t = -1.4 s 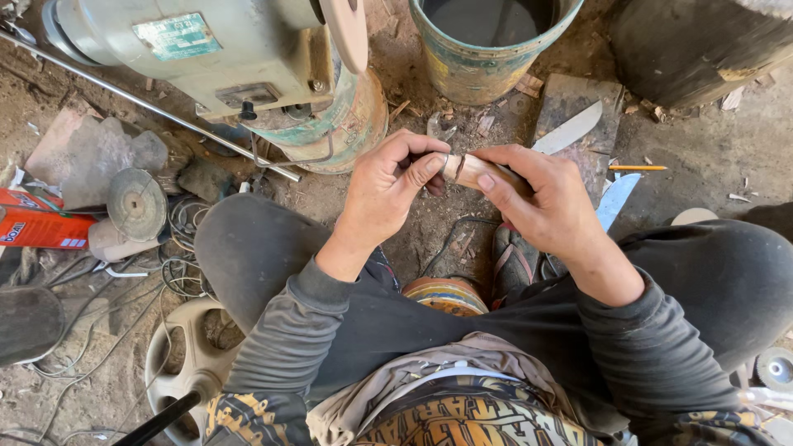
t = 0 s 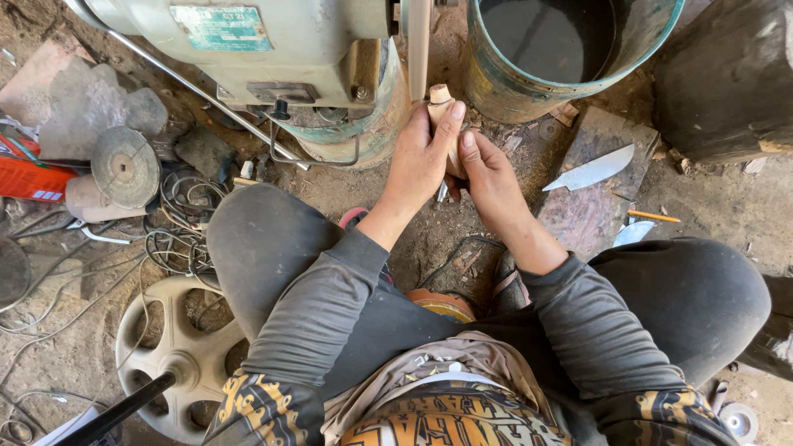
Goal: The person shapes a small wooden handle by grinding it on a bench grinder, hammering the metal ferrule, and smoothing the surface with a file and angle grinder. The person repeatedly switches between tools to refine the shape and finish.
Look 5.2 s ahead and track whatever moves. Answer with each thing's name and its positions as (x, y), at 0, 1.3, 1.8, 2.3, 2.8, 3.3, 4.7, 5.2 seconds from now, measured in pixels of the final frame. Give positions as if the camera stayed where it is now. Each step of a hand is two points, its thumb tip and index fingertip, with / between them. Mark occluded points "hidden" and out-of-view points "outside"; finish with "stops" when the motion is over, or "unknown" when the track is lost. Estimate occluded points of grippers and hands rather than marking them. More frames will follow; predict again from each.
right hand: (468, 135)/(447, 154) (457, 157)/(448, 162) (446, 160)/(449, 159) (446, 159)/(440, 159) (433, 161)/(450, 152) (432, 170)/(450, 157) (432, 175)/(445, 145) (427, 178)/(446, 148)

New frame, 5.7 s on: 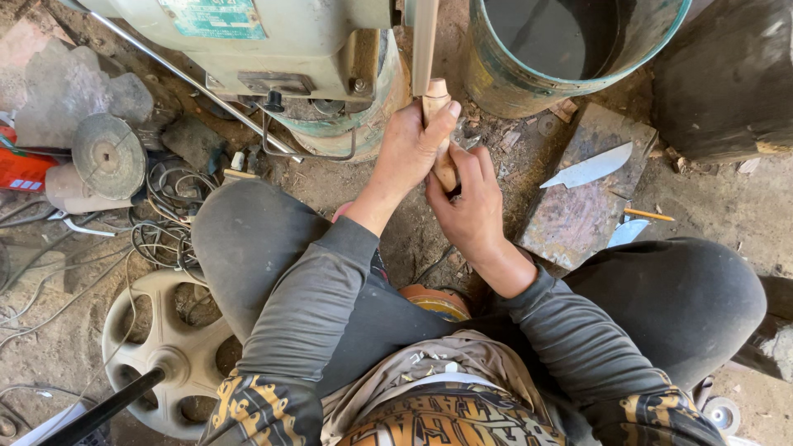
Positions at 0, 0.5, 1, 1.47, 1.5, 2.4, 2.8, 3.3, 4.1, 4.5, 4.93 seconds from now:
wooden knife handle: (440, 136) (451, 155) (517, 184) (493, 198) (493, 197) (469, 219) (450, 249) (454, 237) (429, 245) (448, 228) (552, 258)
metal ferrule ring: hidden hidden (439, 162) (444, 168) (444, 168) (426, 199) (420, 208) (413, 218) (413, 243) (415, 199) (569, 210)
left hand: (455, 107)/(450, 123) (467, 125)/(464, 145) (426, 163)/(458, 146) (434, 166)/(449, 151) (435, 167)/(448, 152) (373, 134)/(441, 154) (427, 169)/(464, 212) (346, 123)/(411, 154) (233, 28)/(225, 30) (260, 57)/(265, 36) (571, 283)/(582, 247)
right hand: (432, 177)/(450, 145) (436, 195)/(469, 159) (509, 205)/(527, 177) (491, 217)/(504, 181) (491, 218)/(504, 182) (471, 235)/(467, 208) (451, 266)/(452, 235) (457, 249)/(446, 222) (441, 267)/(422, 225) (463, 252)/(440, 205) (531, 320)/(586, 285)

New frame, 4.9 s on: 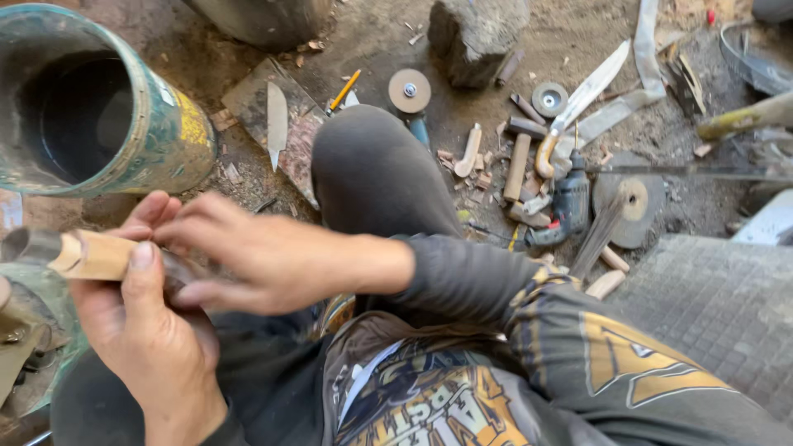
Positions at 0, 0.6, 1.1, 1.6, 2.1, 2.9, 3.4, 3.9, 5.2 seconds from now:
wooden knife handle: (111, 258) (179, 95) (178, 101) (280, 83) (506, 33) (520, 40) (518, 41) (519, 31) (515, 34)
metal ferrule ring: (35, 248) (119, 144) (173, 77) (271, 74) (413, 53) (531, 37) (528, 37) hidden (523, 31)
hammer with wooden handle: (520, 151) (520, 151) (520, 151) (520, 151) (520, 151) (608, 15) (560, 12) (554, 14) (591, 6)
left hand: (146, 245)/(124, 226) (214, 77)/(197, 91) (214, 88)/(193, 94) (319, 75)/(306, 80) (527, 31)/(505, 43) (535, 38)/(526, 38) (535, 39)/(531, 29) (537, 34)/(531, 25) (534, 34)/(521, 35)
right hand: (197, 275)/(175, 225) (595, 137)/(595, 126) (530, 156)/(542, 152) (488, 160)/(507, 161) (510, 162)/(530, 155) (603, 24)/(607, 34) (550, 17)/(560, 32) (545, 24)/(561, 25) outside/(569, 7)

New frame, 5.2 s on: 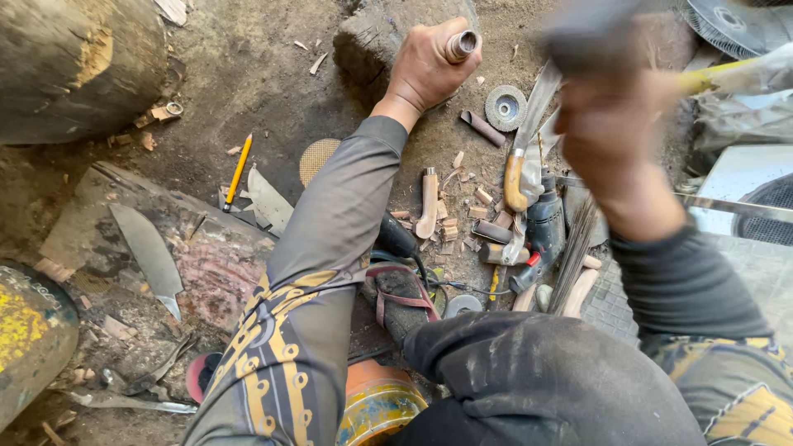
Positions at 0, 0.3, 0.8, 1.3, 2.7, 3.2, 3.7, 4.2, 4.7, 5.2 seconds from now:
wooden knife handle: (452, 51) (447, 53) (449, 56) (451, 59) (439, 48) (439, 44) (438, 46) (437, 48) (442, 54) hidden
metal ferrule ring: (463, 45) (461, 50) (462, 52) (463, 54) (446, 25) (445, 37) (442, 29) (446, 37) (451, 42) hidden
hammer with wooden handle: (601, 68) (536, 46) (498, 56) (596, 72) (563, 62) (502, 67) (484, 44) (617, 80) (614, 66) (494, 127)
left hand: (482, 49)/(461, 50) (479, 44)/(465, 46) (483, 54)/(464, 48) (478, 51)/(463, 51) (474, 53)/(451, 33) (470, 46)/(448, 46) (469, 48)/(453, 44) (463, 38)/(446, 40) (461, 50)/(449, 43) (352, 121)/(340, 125)
right hand: (550, 64)/(559, 64) (528, 70)/(555, 76) (487, 69)/(520, 64) (501, 82)/(527, 73) (539, 77)/(548, 92) (490, 86)/(521, 86) (495, 76)/(533, 71) outside/(601, 13) (567, 18)/(567, 29) (490, 119)/(500, 129)

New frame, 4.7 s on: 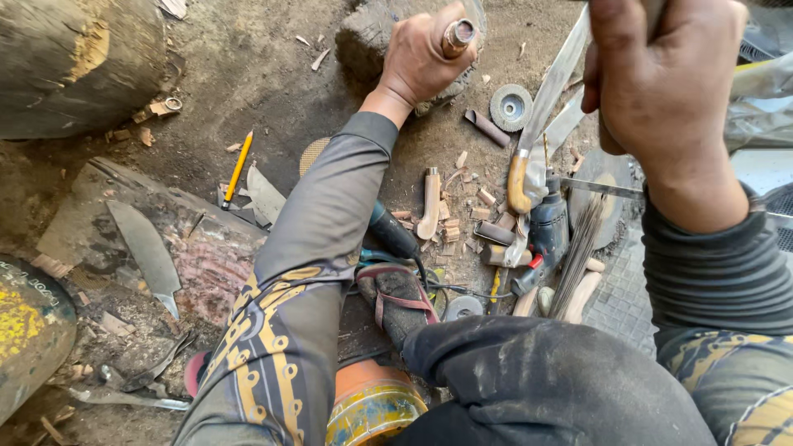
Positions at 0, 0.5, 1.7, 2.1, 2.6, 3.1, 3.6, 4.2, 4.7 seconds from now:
wooden knife handle: (451, 46) hidden (398, 72) (397, 87) (313, 108) (356, 28) (308, 150) (377, 150) (382, 149)
metal ferrule ring: (461, 33) hidden (425, 69) (426, 93) (343, 99) outside (311, 139) (396, 131) (417, 132)
hammer with wooden handle: (632, 50) (500, 124) (497, 176) (497, 176) (497, 176) (497, 176) (497, 176) (497, 176) hidden
angle grinder: (388, 228) (388, 228) (520, 230) (524, 221) (573, 163) (520, 77) (466, 35) (554, 140) (481, 225)
rough gray stone block: (382, 47) (382, 47) (382, 47) (382, 47) (382, 47) (382, 47) (365, 81) (380, 93) (380, 93)
left hand: (471, 42)/(459, 35) (359, 112)/(347, 116) (387, 77)/(405, 44) (373, 84)/(388, 41) (327, 124)/(327, 110) (385, 44)/(367, 18) (321, 130)/(290, 119) (393, 159)/(372, 155) (393, 152)/(371, 154)
right hand: (581, 6)/(581, 18) (499, 113)/(509, 123) (489, 229)/(489, 214) (489, 216)/(493, 201) (523, 173)/(532, 154) (503, 80)/(501, 66) (456, 34)/(434, 8) (536, 153)/(535, 119) (519, 204)/(467, 199)

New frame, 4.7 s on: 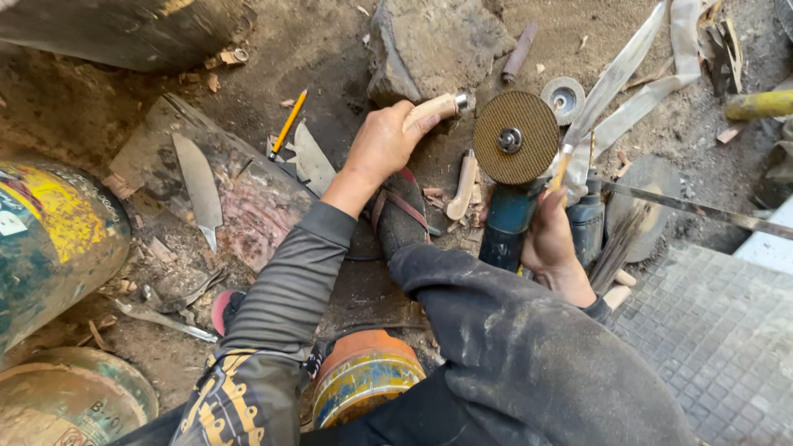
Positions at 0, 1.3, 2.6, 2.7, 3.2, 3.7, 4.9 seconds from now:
wooden knife handle: (425, 115) (427, 111) (433, 116) (434, 116) (433, 121) (406, 95) (411, 101)
metal ferrule ring: (462, 103) hidden hidden hidden (461, 113) (435, 84) hidden
angle grinder: (511, 192) (508, 167) (512, 165) (513, 165) (510, 156) (493, 152) (489, 133)
left hand: (435, 119)/(412, 120) (442, 112)/(420, 117) (441, 126)/(418, 116) (441, 127)/(419, 115) (437, 130)/(418, 109) (417, 108)/(389, 99) (411, 117)/(397, 99)
right hand: (553, 189)/(500, 179) (526, 157)/(511, 171) (532, 151)/(518, 170) (531, 150)/(521, 172) (538, 142)/(512, 160) (512, 139)/(500, 140) (506, 110)/(506, 136)

